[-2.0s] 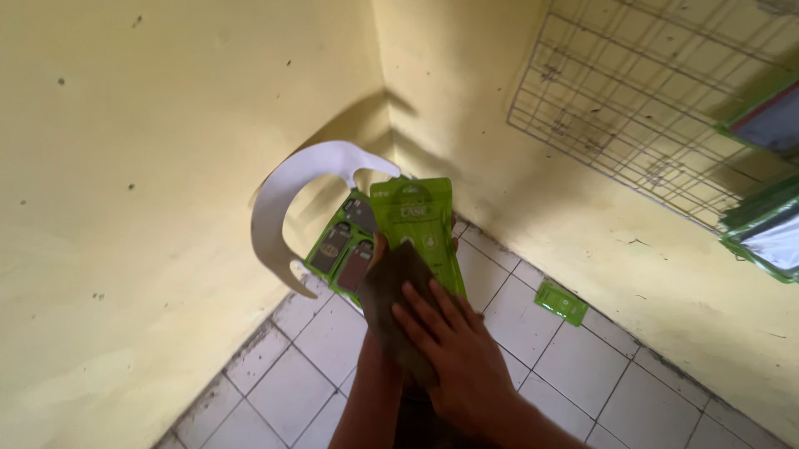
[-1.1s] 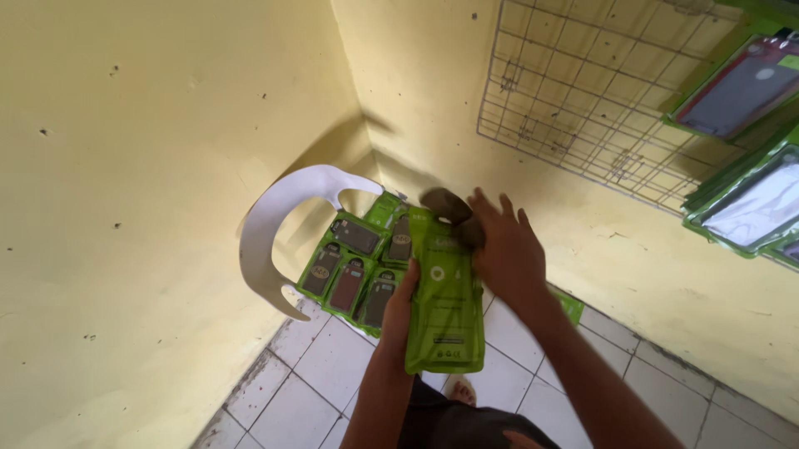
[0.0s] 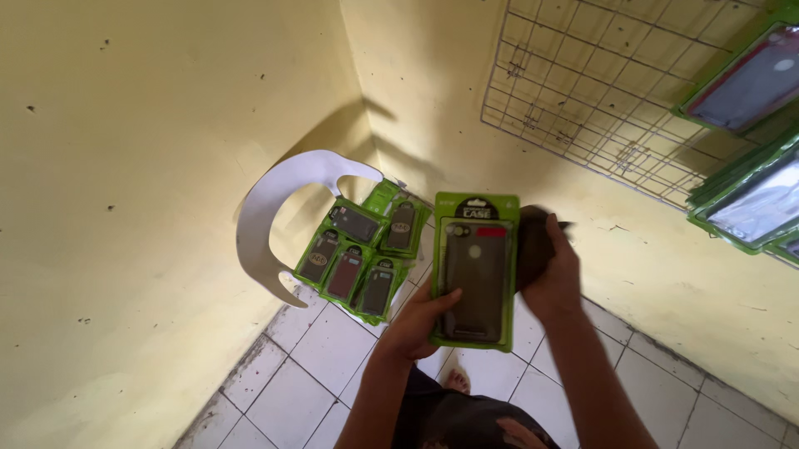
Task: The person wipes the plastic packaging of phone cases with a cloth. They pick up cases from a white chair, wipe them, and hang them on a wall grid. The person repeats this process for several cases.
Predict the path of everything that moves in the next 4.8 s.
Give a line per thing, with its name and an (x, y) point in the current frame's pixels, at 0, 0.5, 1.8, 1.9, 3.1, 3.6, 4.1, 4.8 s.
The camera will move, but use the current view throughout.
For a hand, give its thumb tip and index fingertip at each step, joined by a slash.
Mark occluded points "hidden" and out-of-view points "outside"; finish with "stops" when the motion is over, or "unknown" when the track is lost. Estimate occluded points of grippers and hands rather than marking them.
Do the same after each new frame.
dark brown cloth: (534, 243) (425, 223) (366, 233) (362, 231) (357, 237) stops
packaged dark phone case with red sticker: (474, 272) (445, 254) (341, 306) (342, 305) (655, 228) (748, 121) (762, 90) (704, 106)
left hand: (457, 295)/(458, 262) (409, 254)/(431, 239) (316, 300)/(329, 297) (317, 298)/(331, 296) (650, 222)/(678, 163) (749, 116)/outside (747, 94)/outside (505, 211)/(500, 182)
right hand: (551, 221)/(528, 216) (436, 277)/(415, 215) (369, 268)/(378, 253) (371, 277)/(378, 260) (718, 235)/(738, 205) outside outside (614, 195)/(626, 176)

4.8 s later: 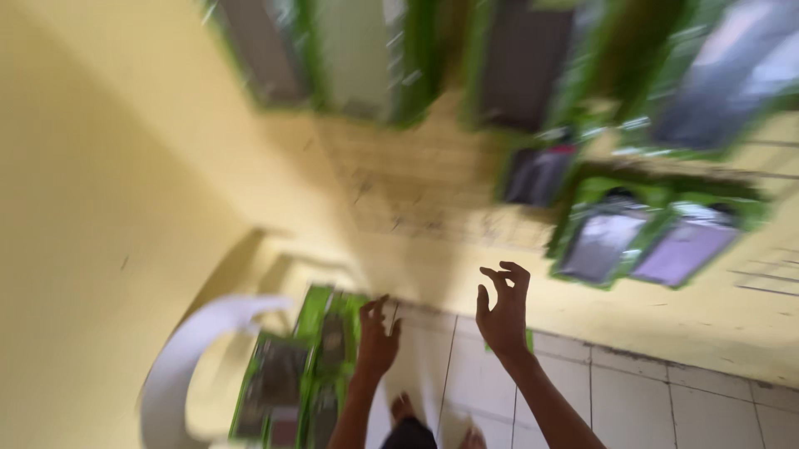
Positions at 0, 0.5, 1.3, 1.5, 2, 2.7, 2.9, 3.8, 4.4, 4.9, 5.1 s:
dark brown cloth: (277, 377) (277, 377) (292, 379) (287, 375) (283, 365) (341, 387) (342, 406) (359, 376) (411, 359) (429, 380) (406, 409)
packaged black phone case with gold oval logo: (242, 397) (242, 397) (280, 404) (277, 400) (289, 390) (358, 411) (358, 382) (394, 416) (383, 387) (389, 379) (368, 410)
left hand: (400, 320)/(386, 293) (287, 439)/(275, 427) (296, 423)/(270, 414) (286, 420)/(268, 412) (289, 420)/(274, 398) (326, 397)/(374, 369) (317, 377)/(355, 345) (391, 405)/(387, 353) (372, 367)/(366, 335) (367, 394)/(363, 365) (361, 412)/(366, 398)
right hand: (480, 287)/(482, 268) (380, 367)/(376, 358) (324, 415)/(319, 397) (323, 400)/(318, 393) (325, 389)/(333, 376) (352, 438)/(343, 389) outside/(344, 413) (390, 387)/(355, 345) (421, 388)/(426, 362) (421, 400)/(420, 393) (401, 427)/(406, 425)

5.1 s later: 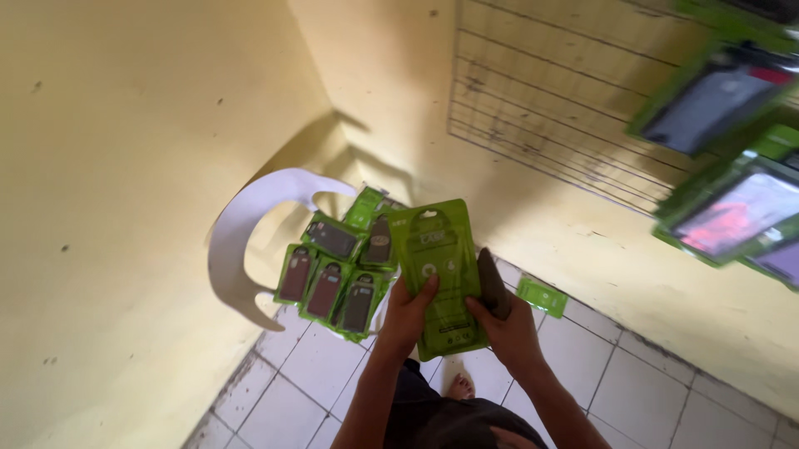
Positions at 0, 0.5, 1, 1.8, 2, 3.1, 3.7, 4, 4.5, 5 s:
dark brown cloth: (491, 284) (381, 279) (327, 286) (320, 249) (309, 246) stops
packaged black phone case with gold oval logo: (439, 278) (318, 307) (292, 313) (311, 311) (321, 307) (538, 264) (646, 186) (708, 102) (703, 71) (704, 53)
left hand: (433, 278)/(436, 267) (307, 312)/(317, 300) (272, 314)/(291, 310) (294, 306)/(311, 307) (303, 302)/(318, 302) (532, 292)/(537, 250) (627, 189)/(627, 121) (684, 103)/(731, 30) (676, 73)/(690, 19) (646, 89)/(673, 22)
right hand: (470, 302)/(471, 302) (386, 298)/(393, 295) (355, 301)/(359, 300) (341, 288)/(341, 272) (352, 281)/(357, 271) (519, 306)/(547, 264) (660, 217)/(662, 200) (741, 114)/(766, 91) (739, 65)/(760, 49) (735, 62)/(779, 36)

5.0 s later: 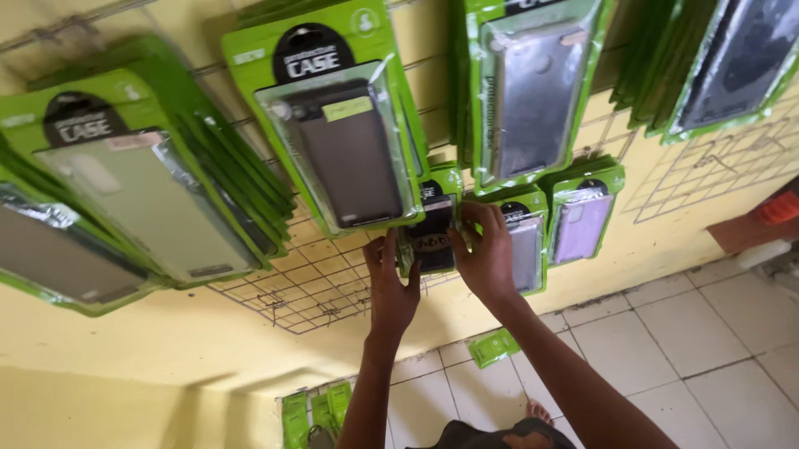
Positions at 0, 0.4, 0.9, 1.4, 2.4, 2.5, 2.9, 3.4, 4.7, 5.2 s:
left hand: (417, 266)/(394, 224) (404, 301)/(380, 265) outside outside outside outside outside outside outside outside
right hand: (454, 230)/(462, 205) (462, 267)/(473, 239) (441, 386)/(433, 374) outside outside outside outside outside outside outside

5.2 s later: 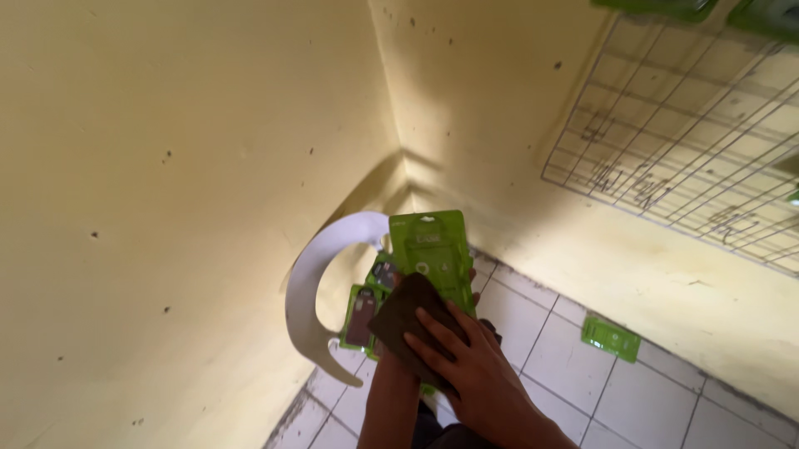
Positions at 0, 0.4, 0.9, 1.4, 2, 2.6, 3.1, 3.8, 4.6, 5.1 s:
dark brown cloth: (412, 322) (525, 344) (521, 214) (538, 291) (411, 351) (441, 311) (420, 290) (405, 304) stops
packaged maroon phone case with pale sticker: (433, 287) (469, 265) (494, 308) (437, 304) (428, 303) (369, 342) (393, 335) (482, 345) (747, 308) outside
left hand: (390, 268)/(431, 242) (432, 276)/(417, 243) (467, 287)/(467, 258) (402, 287)/(409, 263) (385, 290)/(411, 279) (330, 328)/(350, 318) (366, 317)/(382, 313) (469, 312)/(476, 311) (750, 301)/(784, 255) outside
right hand: (438, 376)/(412, 336) (507, 320)/(502, 316) (530, 275)/(513, 234) (557, 264)/(541, 260) (442, 390)/(412, 355) (449, 325)/(459, 323) (419, 312)/(422, 301) (512, 329)/(523, 315) outside outside

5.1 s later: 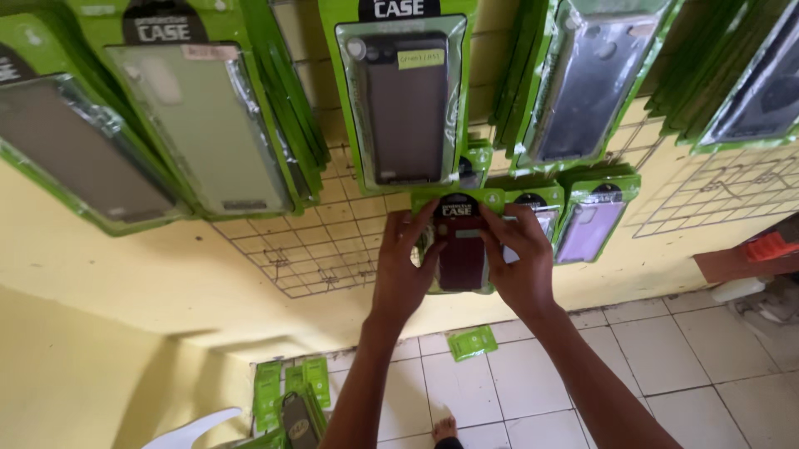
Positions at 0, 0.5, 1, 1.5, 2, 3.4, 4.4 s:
packaged maroon phone case with pale sticker: (459, 243) (451, 213) (434, 211) hidden hidden hidden hidden
left hand: (444, 245)/(435, 199) (433, 205)/(421, 181) (403, 309)/(395, 286) outside outside outside outside
right hand: (483, 232)/(481, 205) (469, 195)/(463, 162) (458, 321)/(452, 296) outside outside outside outside

